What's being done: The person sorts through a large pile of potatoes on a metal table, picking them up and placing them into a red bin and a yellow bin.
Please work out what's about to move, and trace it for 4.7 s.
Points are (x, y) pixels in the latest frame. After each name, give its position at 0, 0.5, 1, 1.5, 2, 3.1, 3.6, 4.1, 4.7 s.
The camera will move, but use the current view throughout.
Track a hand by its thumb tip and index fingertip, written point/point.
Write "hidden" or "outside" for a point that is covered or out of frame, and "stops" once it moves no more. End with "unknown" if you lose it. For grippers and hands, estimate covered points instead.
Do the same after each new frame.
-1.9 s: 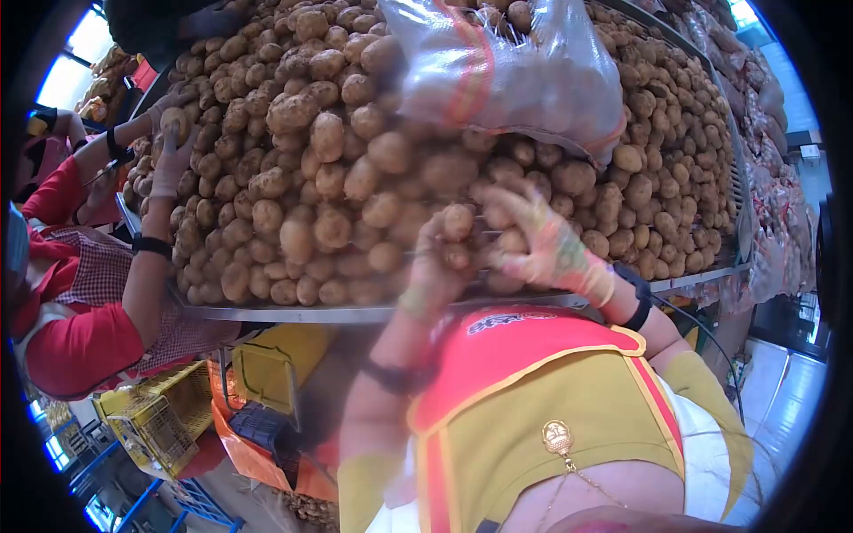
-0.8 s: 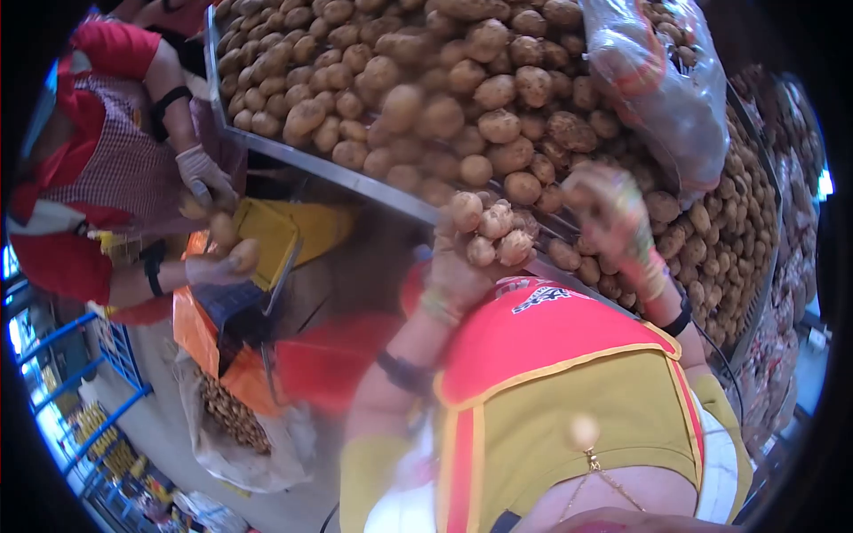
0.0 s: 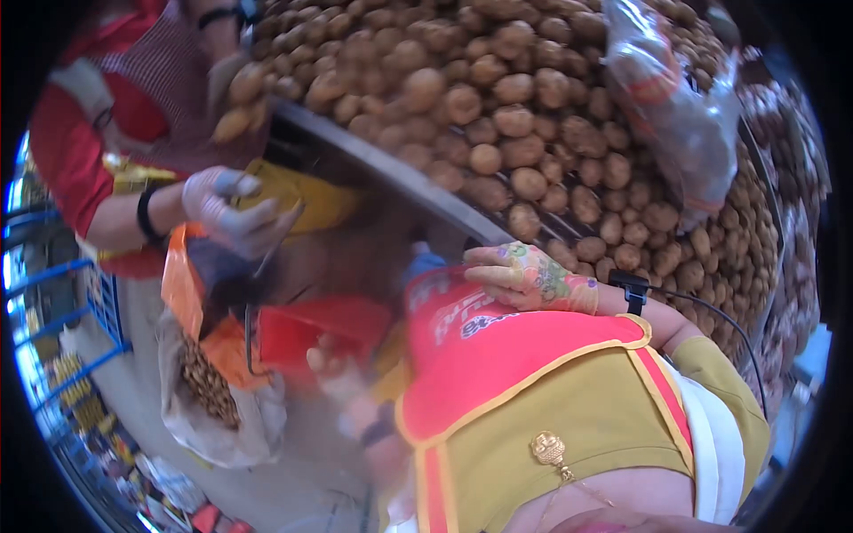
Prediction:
left hand: (307, 346)/(308, 339) (512, 161)/(505, 118) (452, 124)/(449, 88) (405, 83)/(399, 53) (415, 95)/(416, 73) (484, 15)/(484, 2) (536, 82)/(544, 66) (479, 103)/(485, 80) (447, 153)/(432, 107)
right hand: (495, 294)/(472, 277) (586, 234)/(582, 211) (540, 118)/(542, 101) (584, 239)/(583, 214) (557, 200)/(556, 163) (620, 226)/(630, 203) (612, 257)/(638, 239) (618, 283)/(641, 257) (606, 277)/(642, 252)

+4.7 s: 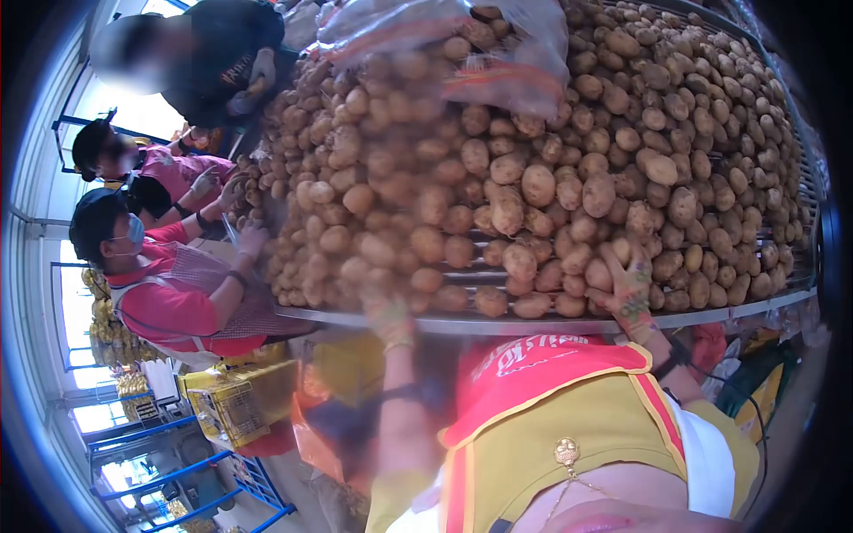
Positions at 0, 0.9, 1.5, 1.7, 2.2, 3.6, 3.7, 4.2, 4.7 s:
brown potato: hidden hidden hidden hidden hidden (392, 183) (372, 214) hidden hidden
handful of small potatoes: hidden hidden hidden hidden hidden (484, 260) (474, 253) (471, 274) (468, 297)
left hand: (398, 292)/(364, 274) (369, 267)/(362, 252) (391, 108)/(386, 91) (376, 137)/(372, 117) (417, 209)/(410, 172) (400, 197)/(378, 171) (380, 226)/(357, 200) (336, 452)/(336, 448) (374, 276)/(370, 261)
right hand: (586, 291)/(605, 242) (384, 175)/(379, 157) (397, 212)/(407, 196) (434, 177)/(451, 159) (447, 222)/(446, 203) (496, 237)/(488, 232) (480, 244)/(475, 234) (405, 267)/(399, 266) (465, 267)/(454, 281)

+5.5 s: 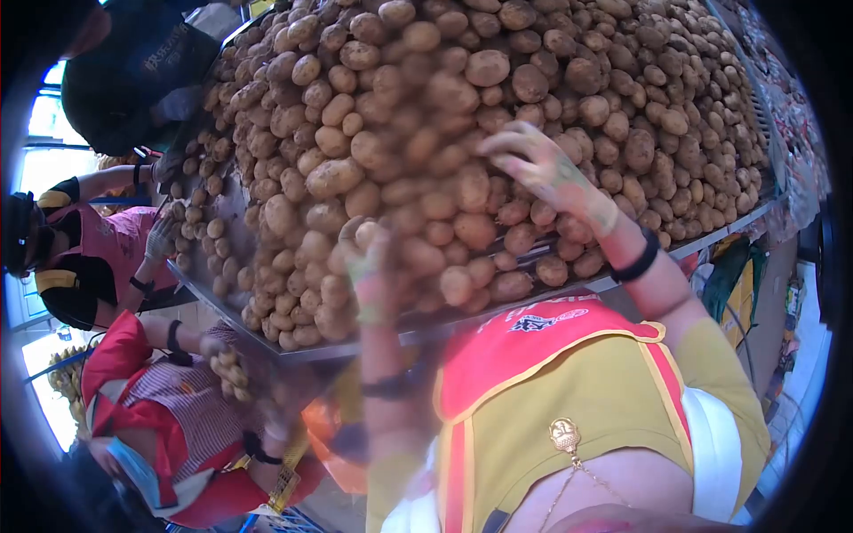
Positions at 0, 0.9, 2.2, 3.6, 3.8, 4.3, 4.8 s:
handful of small potatoes: hidden hidden (480, 324) (436, 307) (418, 327) (478, 456) hidden
handful of small potatoes: hidden hidden hidden (437, 100) (449, 150) (458, 415) hidden
left hand: (380, 229)/(373, 219) (435, 195)/(430, 180) (452, 317)/(479, 312) (406, 283)/(436, 280) (379, 322)/(410, 308) (458, 467)/(461, 448) (425, 424)/(413, 424)
right hand: (496, 164)/(487, 150) (465, 169)/(455, 164) (531, 232)/(520, 221) (421, 117)/(423, 87) (464, 116)/(429, 141) (427, 410)/(451, 431) (438, 378)/(436, 374)

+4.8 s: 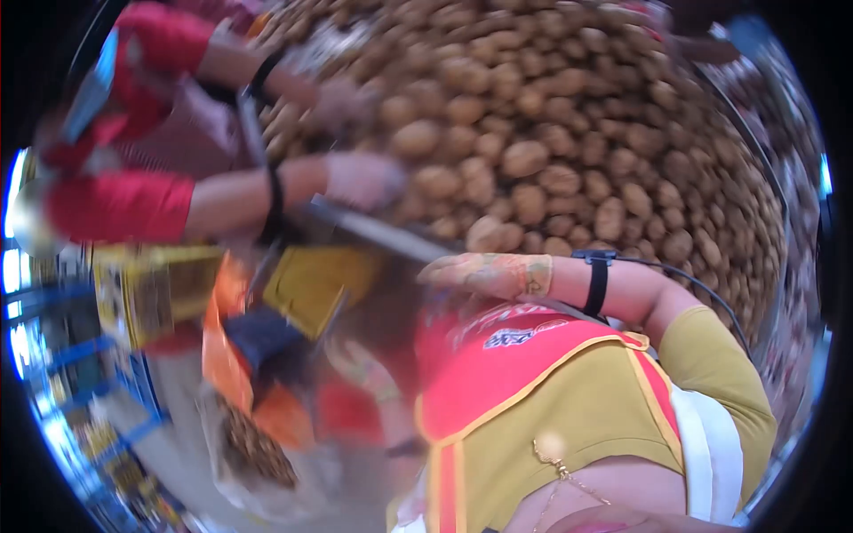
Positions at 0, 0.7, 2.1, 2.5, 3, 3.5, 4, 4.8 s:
handful of small potatoes: hidden hidden hidden hidden (523, 224) (467, 382) (451, 424) (435, 453)
left hand: (354, 343)/(340, 336) (529, 123)/(518, 103) (519, 107)/(508, 99) (501, 78)/(508, 78) (518, 183)/(549, 191) (423, 379)/(461, 362) (419, 434)/(435, 415) (411, 467)/(416, 452)
right hand: (434, 282)/(421, 287) (605, 234)/(591, 222) (627, 110)/(627, 98) (610, 127)/(616, 122) (561, 173)/(559, 145) (478, 376)/(437, 341) (517, 295)/(491, 274) (522, 291)/(496, 283)

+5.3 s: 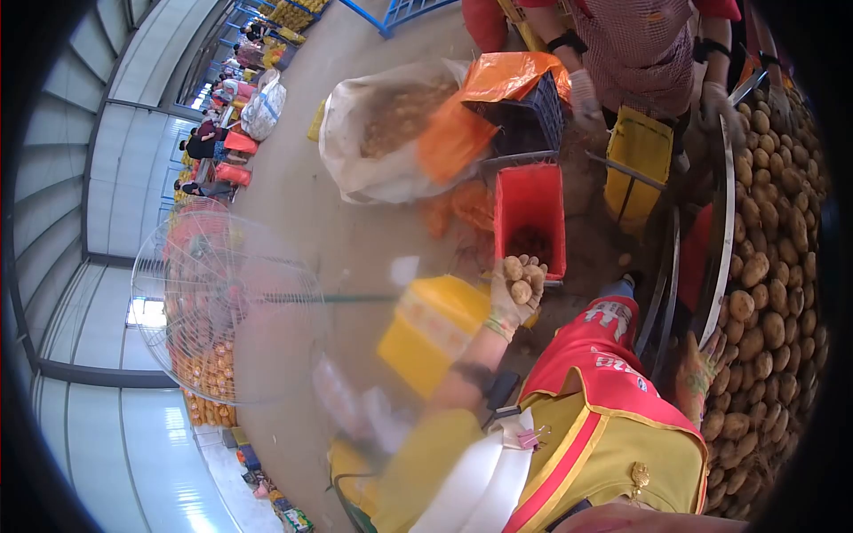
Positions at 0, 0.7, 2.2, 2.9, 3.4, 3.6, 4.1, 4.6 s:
large oval potato: hidden hidden hidden hidden (804, 331) (784, 314) (769, 275) (756, 268)
left hand: (502, 255)/(523, 257) (505, 228)/(519, 225) (797, 318)/(802, 322) unknown
right hand: (689, 363)/(694, 333) (685, 370)/(692, 346) (785, 349)/(783, 354) (780, 350)/(793, 355) (802, 327)/(808, 348) (775, 327)/(787, 330) (760, 406)/(756, 440) outside

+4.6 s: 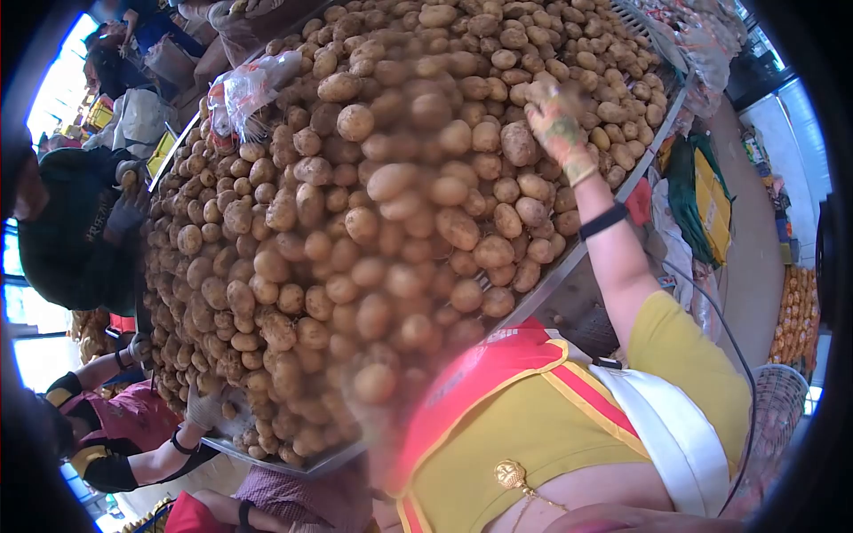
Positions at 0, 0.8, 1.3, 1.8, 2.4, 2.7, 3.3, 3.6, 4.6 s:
large oval potato: (375, 382) (433, 385) (439, 443) hidden hidden hidden hidden hidden hidden
left hand: (340, 372)/(350, 360) (388, 381)/(404, 360) (427, 466)/(421, 444) (416, 382)/(389, 381) (361, 376)/(325, 372) (317, 386)/(282, 386) (244, 385)/(221, 381) (323, 397)/(309, 386) (255, 379)/(247, 379)
right hand: (532, 104)/(531, 85) (471, 165)/(460, 150) (429, 239)/(402, 224) (467, 257)/(439, 237) (389, 345)/(364, 338) (311, 362)/(304, 360) (267, 383)/(247, 384) (348, 354)/(326, 351) (438, 334)/(412, 330)

